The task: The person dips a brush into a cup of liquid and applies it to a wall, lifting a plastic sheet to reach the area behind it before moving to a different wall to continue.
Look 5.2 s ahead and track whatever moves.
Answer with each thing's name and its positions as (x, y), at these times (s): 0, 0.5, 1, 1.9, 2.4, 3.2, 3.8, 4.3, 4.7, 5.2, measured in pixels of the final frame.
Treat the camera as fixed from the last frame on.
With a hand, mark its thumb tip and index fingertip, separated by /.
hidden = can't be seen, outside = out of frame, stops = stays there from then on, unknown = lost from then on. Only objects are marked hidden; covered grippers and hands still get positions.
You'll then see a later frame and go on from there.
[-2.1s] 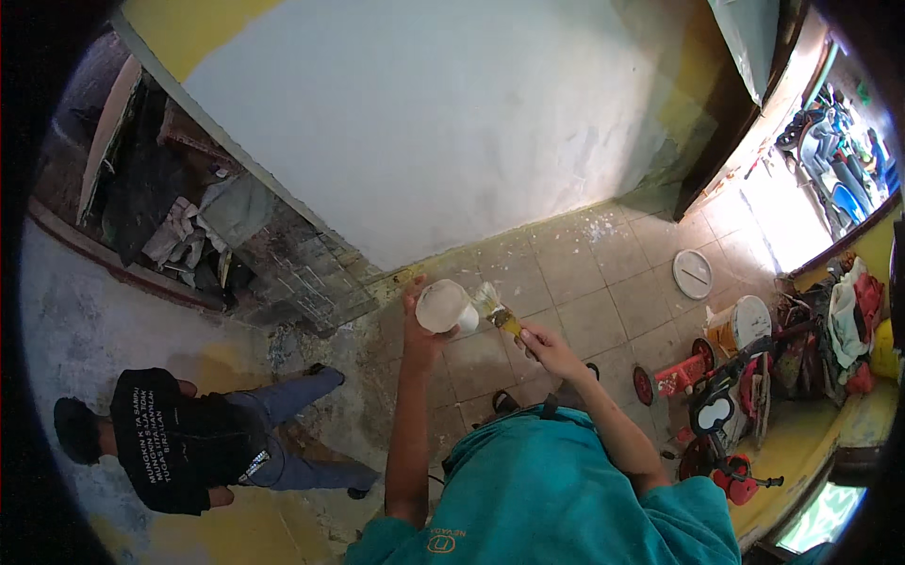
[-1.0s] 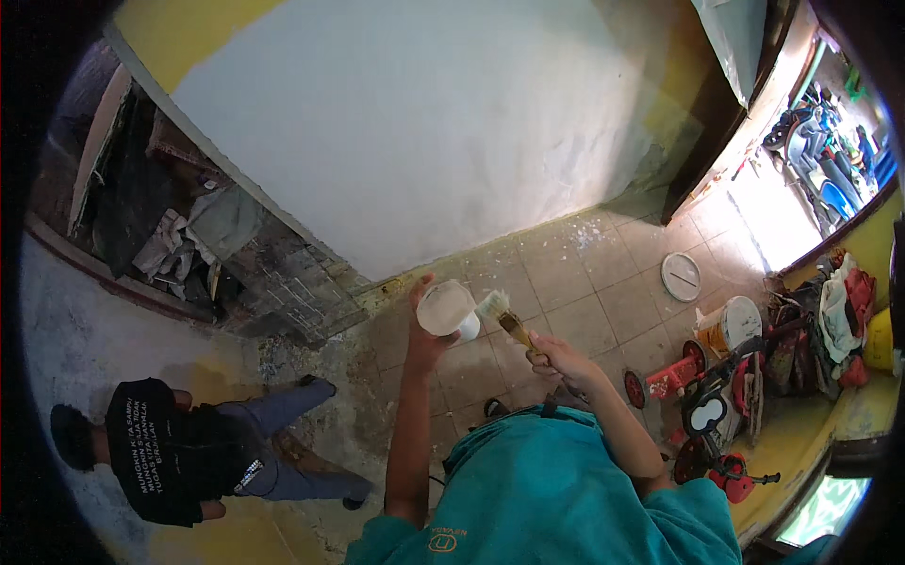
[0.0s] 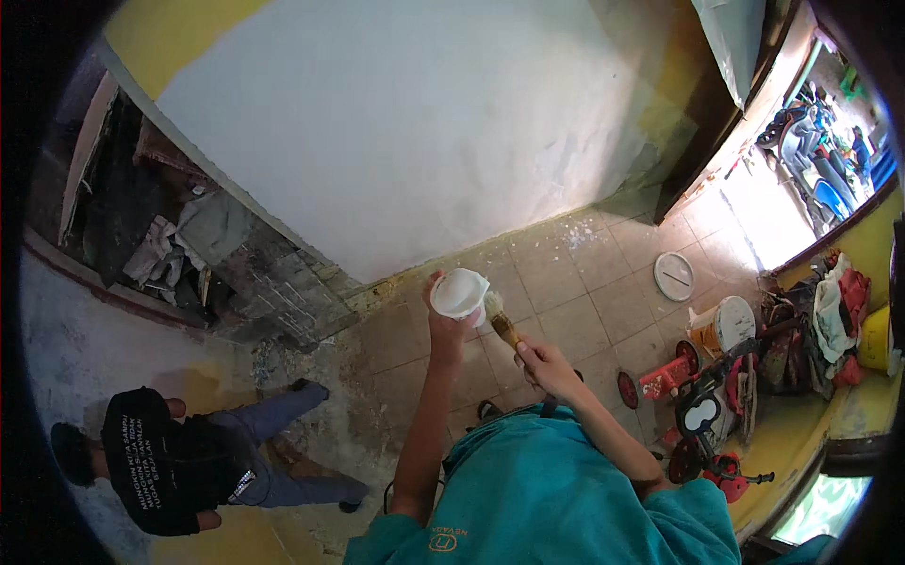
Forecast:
white plastic paint cup: (460, 295) (467, 286) (456, 277) (457, 266) (545, 213) (564, 136) (526, 160) (542, 181) (550, 214) (538, 233)
paintbrush with yellow handle: (505, 328) (509, 329) (525, 328) (590, 296) (654, 234) (653, 126) (649, 48) (653, 62) (642, 78) (628, 97)
left hand: (481, 309)/(442, 271) (480, 294)/(443, 256) (479, 283)/(432, 252) (476, 269)/(430, 248) (560, 222)/(526, 193) (580, 147)/(553, 121) (543, 162)/(510, 153) (559, 181)/(522, 178) (567, 210)/(527, 212) (551, 234)/(517, 228)
right hand: (522, 339)/(509, 344) (528, 329)/(527, 351) (550, 334)/(544, 349) (602, 303)/(587, 303) (665, 244)/(653, 245) (656, 140)/(659, 135) (652, 54)/(652, 49) (658, 58)/(664, 57) (666, 54)/(667, 54) (639, 102)/(642, 102)

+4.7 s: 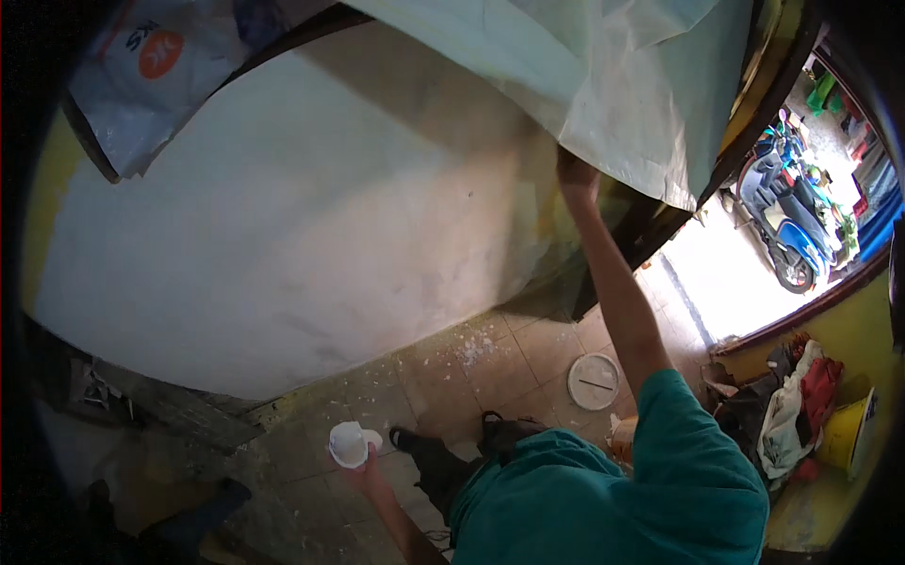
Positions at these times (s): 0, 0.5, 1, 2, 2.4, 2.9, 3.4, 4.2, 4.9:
white plastic paint cup: (351, 444) (339, 465) (338, 433) (331, 425) (328, 427) (325, 423) (335, 428) (322, 441) (344, 432)
paintbrush with yellow handle: (523, 179) (506, 206) hidden hidden (506, 256) (486, 262) hidden hidden (474, 286)
left hand: (369, 441)/(327, 439) (356, 463)/(315, 462) (357, 431)/(317, 424) (352, 423)/(310, 416) (349, 425)/(308, 420) (350, 421)/(310, 413) (355, 430)/(312, 423) (344, 439)/(301, 434) (362, 433)/(318, 434)
right hand: (557, 142)/(562, 138) (522, 213)/(529, 209) (519, 232)/(522, 230) (520, 221)/(523, 222) (508, 254)/(509, 254) (499, 257)/(502, 258) (514, 225)/(516, 225) (507, 223)/(508, 224) (475, 287)/(469, 276)

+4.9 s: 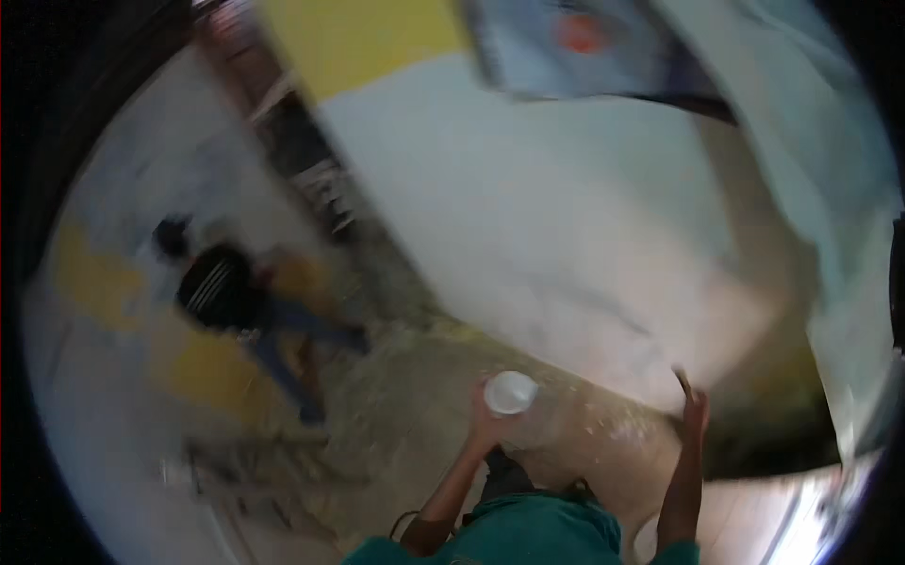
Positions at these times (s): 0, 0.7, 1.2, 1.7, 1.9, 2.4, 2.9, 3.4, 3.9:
white plastic paint cup: (509, 394) (444, 390) (382, 387) (354, 384) (338, 369) (386, 309) (408, 299) (403, 302) (409, 318)
paintbrush with yellow handle: (684, 383) hidden hidden hidden (507, 366) (537, 410) (517, 492) (461, 510) (433, 498)
left hand: (519, 407)/(490, 378) (455, 400)/(432, 374) (393, 394)/(379, 373) (364, 385)/(347, 375) (351, 370)/(331, 362) (404, 313)/(392, 296) (414, 311)/(413, 286) (402, 311)/(405, 291) (407, 333)/(417, 305)
right hand: (685, 384)/(688, 372) (571, 414)/(574, 419) (508, 401)/(515, 405) (489, 376)/(497, 379) (491, 363)/(497, 366) (538, 412)/(544, 416) (508, 479)/(513, 485) (445, 502)/(449, 508) (426, 498)/(424, 499)

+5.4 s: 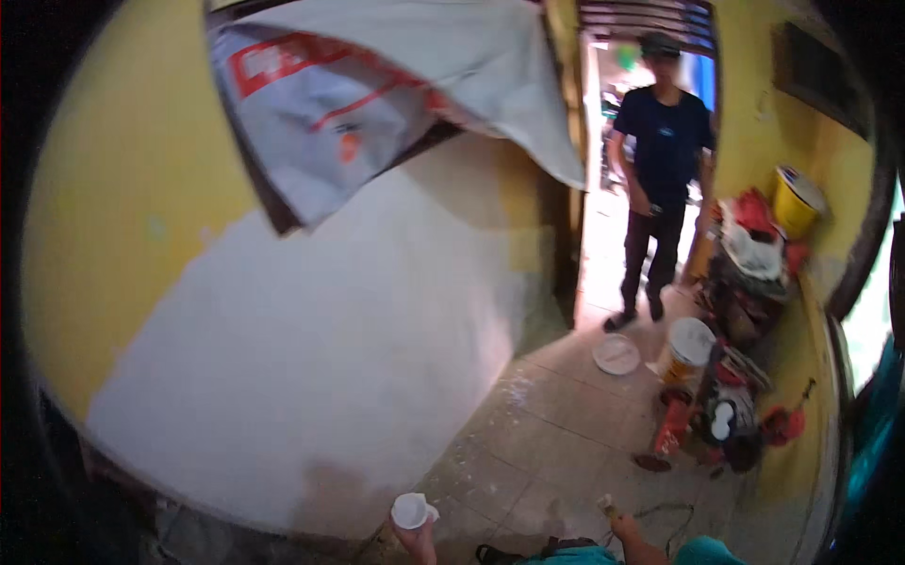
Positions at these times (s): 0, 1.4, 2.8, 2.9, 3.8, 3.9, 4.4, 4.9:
white plastic paint cup: (412, 511) (370, 461) hidden hidden (502, 301) (502, 291) (526, 276) hidden
paintbrush with yellow handle: (611, 511) (502, 422) (603, 300) (614, 282) (589, 195) (591, 183) (566, 21) outside
printed plastic banner sheet: (389, 85) (389, 85) (389, 85) (389, 85) (438, 121) (431, 117) (397, 124) (398, 138)
left hand: (430, 510)/(391, 505) (385, 465)/(350, 462) unknown
right hand: (614, 514)/(618, 519) (508, 425)/(514, 428) (583, 303)/(582, 316) (595, 285)/(595, 296) (570, 193)/(573, 199) (571, 181)/(576, 187) (556, 45)/(562, 46) (562, 9)/(568, 11)

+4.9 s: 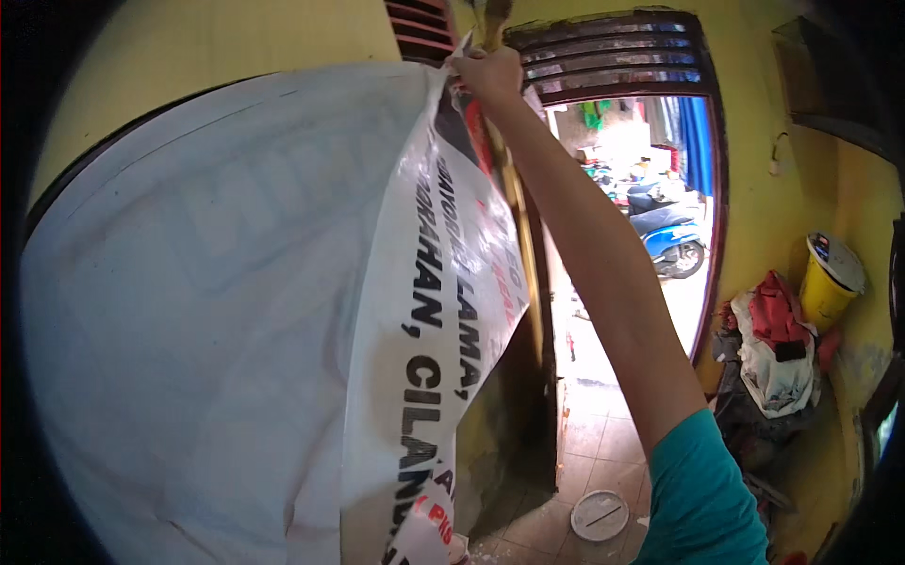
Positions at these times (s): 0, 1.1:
paintbrush with yellow handle: (493, 17) (280, 119)
printed plastic banner sheet: (276, 311) (203, 336)
left hand: (471, 550)/(438, 528) outside
right hand: (449, 57)/(465, 59) (306, 155)/(312, 151)

